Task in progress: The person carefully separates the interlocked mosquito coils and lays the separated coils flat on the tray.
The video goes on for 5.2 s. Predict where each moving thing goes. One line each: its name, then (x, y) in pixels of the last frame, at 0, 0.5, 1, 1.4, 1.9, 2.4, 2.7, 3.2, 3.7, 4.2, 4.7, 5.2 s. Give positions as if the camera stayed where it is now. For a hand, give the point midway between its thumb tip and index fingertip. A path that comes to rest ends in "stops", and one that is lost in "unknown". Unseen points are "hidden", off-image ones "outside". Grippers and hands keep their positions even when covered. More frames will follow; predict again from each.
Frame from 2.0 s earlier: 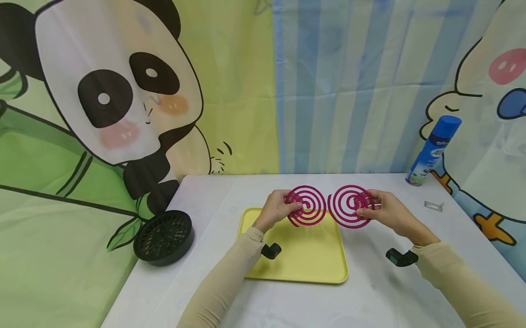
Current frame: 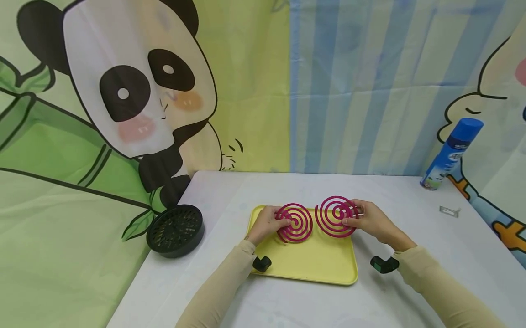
magenta spiral mosquito coil: (293, 223) (289, 227) (286, 231) (284, 232) (280, 233) (279, 235) (274, 233) stops
magenta spiral mosquito coil: (337, 217) (333, 220) (330, 225) (329, 227) (327, 227) (325, 228) (324, 228) (322, 228) stops
left hand: (289, 219) (284, 224) (280, 223) (278, 222) (275, 225) (283, 226) (288, 244) (298, 240) (313, 252) stops
right hand: (341, 214) (336, 218) (334, 222) (333, 223) (332, 225) (330, 224) (326, 220) (322, 220) (323, 221) stops

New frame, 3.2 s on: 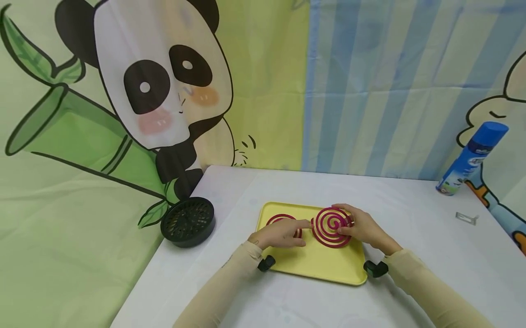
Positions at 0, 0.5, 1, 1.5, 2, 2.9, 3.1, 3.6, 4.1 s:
left hand: (308, 238) (322, 250) stops
right hand: (333, 219) (333, 220) (333, 222) (334, 222) (335, 224) (337, 228) stops

